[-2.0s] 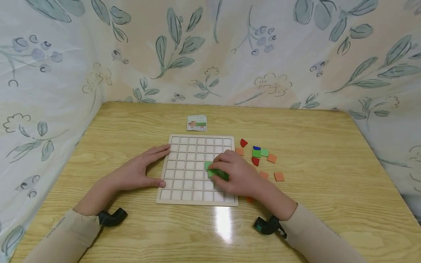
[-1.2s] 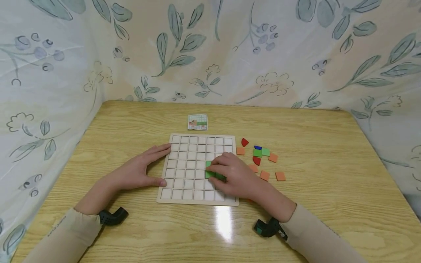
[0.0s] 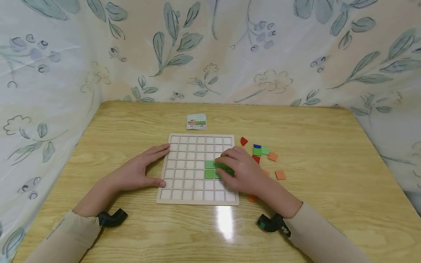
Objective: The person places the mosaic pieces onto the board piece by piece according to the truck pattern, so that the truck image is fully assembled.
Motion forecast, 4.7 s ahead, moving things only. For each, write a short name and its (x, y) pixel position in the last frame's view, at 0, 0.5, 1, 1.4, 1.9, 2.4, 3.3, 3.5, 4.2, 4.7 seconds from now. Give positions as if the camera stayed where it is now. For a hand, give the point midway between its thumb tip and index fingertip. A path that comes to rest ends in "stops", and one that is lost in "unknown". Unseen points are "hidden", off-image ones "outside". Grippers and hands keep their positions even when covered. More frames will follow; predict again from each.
light green square tile: (265, 150) (265, 150) (265, 150) (265, 150) (265, 151) (265, 151) (258, 151) (255, 152) (228, 163) (210, 166)
right hand: (218, 168) (229, 159) (242, 156) (259, 154) (265, 152) (266, 152) (260, 153) (257, 154) (229, 165) (212, 168)

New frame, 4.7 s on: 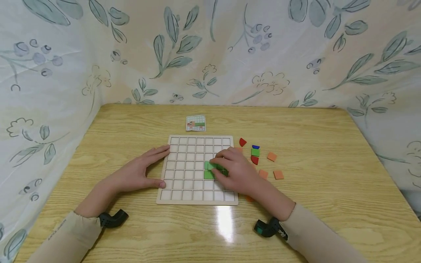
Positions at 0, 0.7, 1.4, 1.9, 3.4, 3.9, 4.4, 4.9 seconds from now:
light green square tile: (209, 166) (199, 165) stops
right hand: (212, 168) (199, 166) (199, 167) (204, 163) (235, 155) (254, 153) (264, 154) (265, 154)

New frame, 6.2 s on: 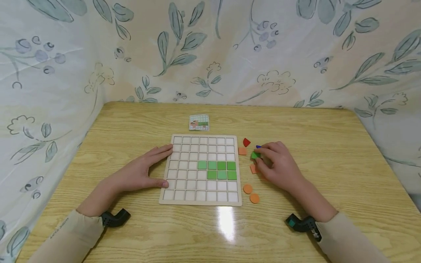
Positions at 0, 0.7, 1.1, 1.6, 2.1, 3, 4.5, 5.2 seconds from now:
green square tile: (255, 156) (235, 162) (220, 166) (208, 171) (202, 175) stops
right hand: (257, 156) (236, 163) (221, 168) (208, 172) (203, 176) (203, 175) (241, 153) (244, 151)

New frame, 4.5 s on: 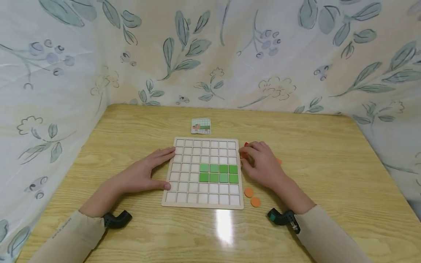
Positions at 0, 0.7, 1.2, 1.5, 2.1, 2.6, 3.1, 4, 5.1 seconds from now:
orange square tile: (243, 154) (244, 154) (243, 154) (239, 154) (217, 158) (207, 159) (198, 159) stops
right hand: (243, 156) (245, 154) (244, 153) (239, 154) (217, 159) (206, 160) (198, 160) (196, 158) (205, 159)

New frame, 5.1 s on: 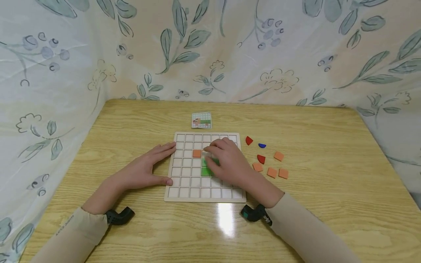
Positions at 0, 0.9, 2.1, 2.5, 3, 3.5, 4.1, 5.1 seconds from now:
orange square tile: (258, 167) hidden (257, 168) (256, 167) (251, 165) (239, 164) (212, 160) (195, 160)
right hand: (206, 155) (241, 161) (255, 169) (254, 168) (250, 166) (237, 165) (209, 163) (194, 163)

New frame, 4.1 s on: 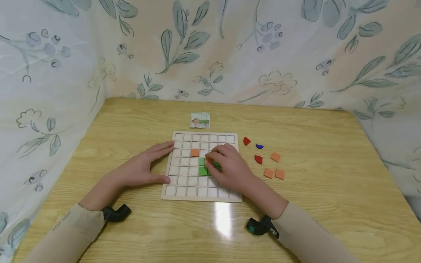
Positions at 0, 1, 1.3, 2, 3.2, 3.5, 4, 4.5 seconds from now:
orange square tile: (210, 160) (193, 160) stops
right hand: (206, 162) (191, 163) (192, 163) (193, 163) (214, 165) (223, 166) (238, 166) (261, 170)

